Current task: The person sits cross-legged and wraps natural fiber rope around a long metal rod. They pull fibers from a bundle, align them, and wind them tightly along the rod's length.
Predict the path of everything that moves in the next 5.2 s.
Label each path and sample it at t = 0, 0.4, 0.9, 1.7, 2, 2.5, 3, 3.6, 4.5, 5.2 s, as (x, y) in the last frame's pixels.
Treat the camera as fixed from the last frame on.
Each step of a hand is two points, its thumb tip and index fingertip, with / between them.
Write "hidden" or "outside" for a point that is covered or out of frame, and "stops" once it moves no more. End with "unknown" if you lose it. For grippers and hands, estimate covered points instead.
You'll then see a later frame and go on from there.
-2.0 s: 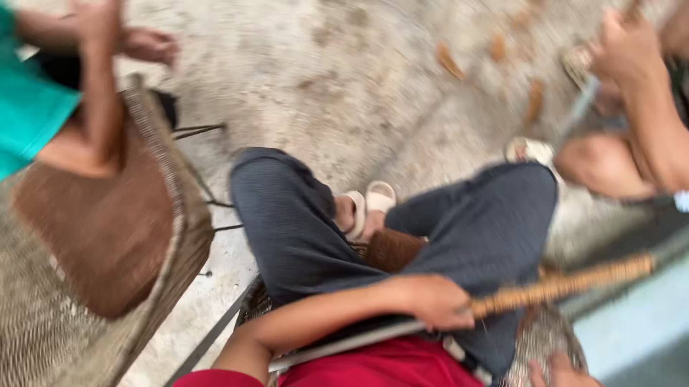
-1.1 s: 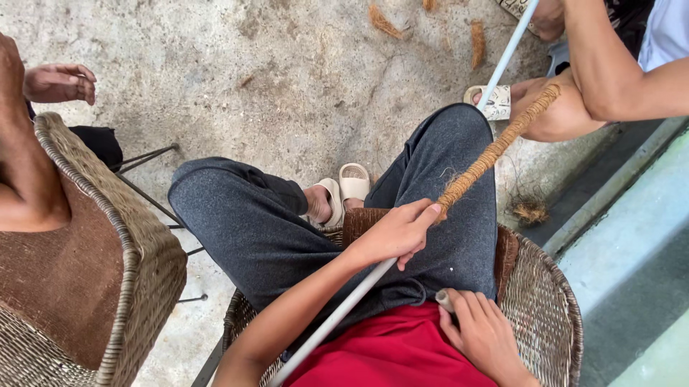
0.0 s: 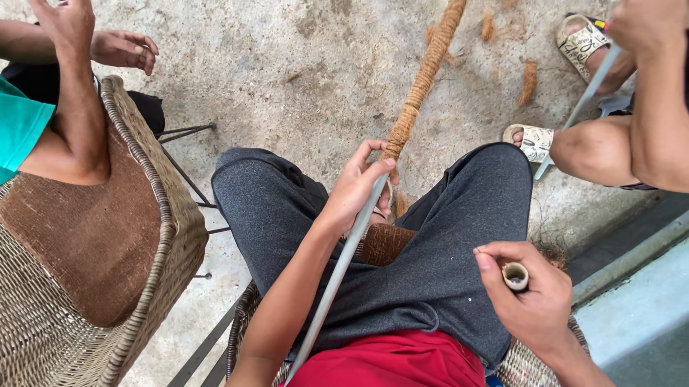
gray rod partly wrapped in brown fiber: (386, 163) (395, 179) (391, 183) (387, 171) (374, 167) (363, 162) (343, 110) (334, 207) (365, 211) (453, 309)
short tube spool of black thread: (515, 277) (505, 300) (547, 319) (569, 334) (533, 288) (420, 191) (342, 122) (340, 203) (390, 202) (460, 335)
bundle of brown coconut fiber: (433, 41) (433, 41) (433, 41) (433, 41) (433, 41) (433, 41) (433, 41) (433, 41) outside (412, 68)
left hand: (390, 163)/(389, 152) (393, 162)/(414, 163) (394, 169)/(416, 159) (386, 153)/(413, 156) (379, 149)/(400, 150) (376, 153)/(371, 136) (351, 145)/(342, 127) (336, 208)/(327, 197) (376, 216)/(371, 199) (457, 342)/(466, 326)
right hand: (481, 257)/(484, 250) (473, 274)/(476, 267) (512, 299)/(510, 285) (543, 326)/(546, 336) (504, 275)/(507, 285) (421, 177)/(420, 165) (350, 128)/(342, 120) (423, 34)/(425, 29) outside (428, 81)/(423, 83)

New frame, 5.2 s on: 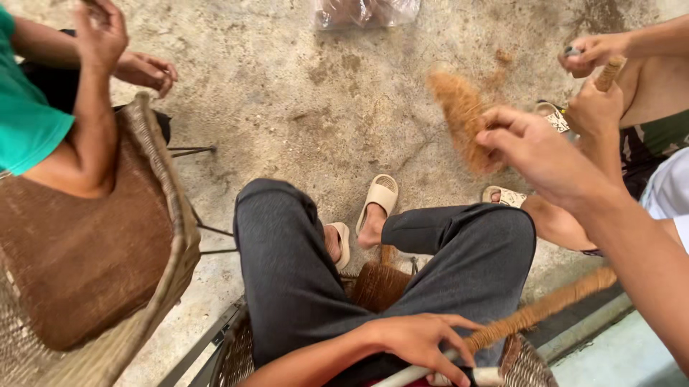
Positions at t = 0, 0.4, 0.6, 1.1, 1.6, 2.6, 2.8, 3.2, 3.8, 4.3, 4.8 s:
gray rod partly wrapped in brown fiber: (458, 350) (470, 373) (464, 368) stops
short tube spool of black thread: (465, 377) outside outside stops
bundle of brown coconut fiber: (465, 120) (431, 168) (409, 189) (419, 202) (422, 194) (429, 190) (436, 188) (442, 206) (428, 216) (432, 195) (414, 206)
left hand: (459, 385)/(465, 370) outside/(481, 365) (402, 215)/(405, 208) (403, 179)/(405, 168) (395, 176)/(400, 179) (386, 175)/(392, 170) (396, 189)/(399, 169) (412, 209)/(413, 185) (402, 201)/(407, 195) (402, 203)/(412, 182) (415, 208)/(417, 192)
right hand: (479, 135)/(472, 135) (439, 187)/(432, 176) (427, 203)/(415, 192) (435, 203)/(415, 187) (433, 198)/(428, 190) (452, 182)/(444, 181) (454, 177)/(446, 176) (457, 188)/(436, 181) (435, 218)/(430, 198) (442, 204)/(448, 190) (457, 195)/(465, 180)

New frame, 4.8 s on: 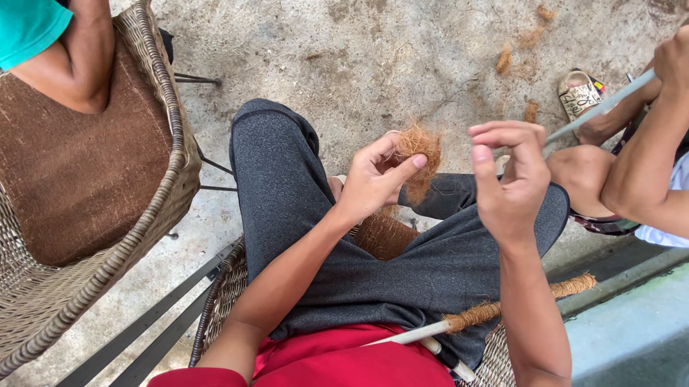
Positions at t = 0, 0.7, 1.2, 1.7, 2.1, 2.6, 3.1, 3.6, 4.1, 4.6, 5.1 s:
bundle of brown coconut fiber: (419, 159) (418, 154) (404, 157) (397, 154) (418, 144) (414, 147) (401, 145) (400, 142) (393, 139) (361, 118) (344, 106)
left hand: (420, 160)/(422, 145) (418, 156)/(423, 142) (414, 163)/(416, 145) (410, 156)/(411, 143) (430, 157)/(429, 143) (431, 155)/(431, 141) (413, 150)/(412, 141) (413, 147)/(414, 134) (403, 133)/(403, 124) (352, 108)/(353, 95) (324, 92)/(325, 80)
right hand: (469, 145)/(480, 128) (452, 151)/(456, 153) (440, 158)/(443, 162) (430, 152)/(425, 152) (450, 135)/(440, 132) (489, 131)/(473, 129) (529, 119)/(516, 133) (432, 144)/(433, 140) (445, 149)/(444, 151) (478, 147)/(480, 152) (532, 136)/(525, 146)

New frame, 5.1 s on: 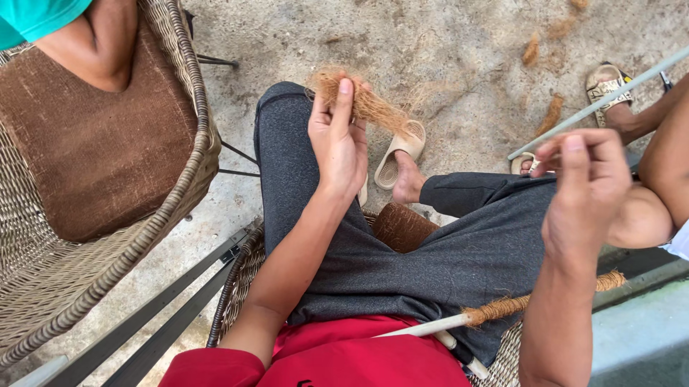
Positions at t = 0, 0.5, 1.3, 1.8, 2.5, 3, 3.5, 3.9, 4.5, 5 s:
bundle of brown coconut fiber: (361, 100) (380, 114) (365, 111) (373, 118) (383, 108) (397, 103) (362, 93) (393, 105) (388, 107) (387, 108)
left hand: (341, 86)/(341, 74) (372, 100)/(375, 86) (352, 96)/(356, 84) (363, 99)/(364, 89) (378, 98)/(379, 75) (400, 110)/(398, 123) (377, 102)/(377, 110) (405, 118)/(406, 120) (395, 113)/(390, 120) (389, 108)/(391, 110)
right hand: (560, 134)/(551, 144) (445, 149)/(440, 139) (409, 166)/(411, 152) (422, 159)/(416, 154) (440, 156)/(434, 155) (456, 153)/(451, 152) (496, 134)/(506, 119) (459, 151)/(459, 137) (438, 162)/(442, 159) (439, 168)/(444, 165)

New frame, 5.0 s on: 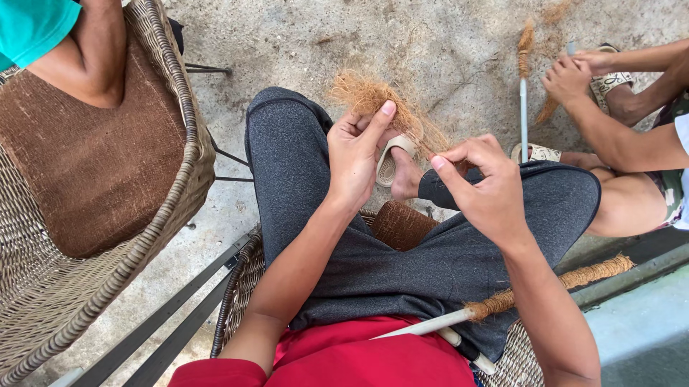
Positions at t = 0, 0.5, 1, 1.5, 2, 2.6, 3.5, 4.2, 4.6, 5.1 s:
bundle of brown coconut fiber: (382, 105) (369, 100) (354, 96) (370, 101) (385, 113) (381, 111) (280, 72) (321, 80) (342, 83) (452, 35)
left hand: (385, 106)/(387, 107) (379, 100)/(375, 110) (364, 93)/(364, 90) (385, 106)/(385, 103) (397, 115)/(400, 110) (395, 111)/(400, 108) (292, 66)/(294, 59) (341, 86)/(343, 81) (364, 94)/(370, 84) (472, 44)/(476, 58)
right hand: (437, 164)/(442, 161) (447, 169)/(451, 166) (462, 174)/(463, 172) (472, 144)/(475, 128) (427, 167)/(431, 165) (428, 181)/(429, 175) (478, 202)/(476, 200) (515, 84)/(521, 78) (533, 75)/(531, 65) (522, 57)/(513, 50)

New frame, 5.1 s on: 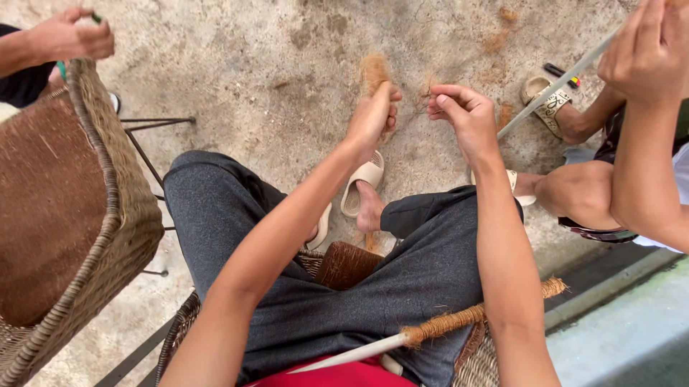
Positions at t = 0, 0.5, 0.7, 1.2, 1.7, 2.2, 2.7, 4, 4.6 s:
bundle of brown coconut fiber: (376, 81) (357, 89) (368, 93) (416, 85) (357, 132) (369, 177) (373, 173) (387, 174) (384, 171)
left hand: (394, 88)/(402, 99) (378, 104)/(378, 111) (391, 106)/(372, 97) (426, 103)/(430, 107) (369, 158)/(369, 144) (360, 163)/(387, 173) (381, 173)/(397, 168) (378, 158)/(394, 155) (394, 179)/(400, 159)
right hand: (442, 97)/(435, 90) (467, 89)/(461, 82) (476, 90)/(471, 83) (479, 99)/(473, 93) (433, 128)/(459, 89) (426, 167)/(425, 146) (428, 181)/(427, 178) (397, 192)/(407, 189) (429, 190)/(448, 153)

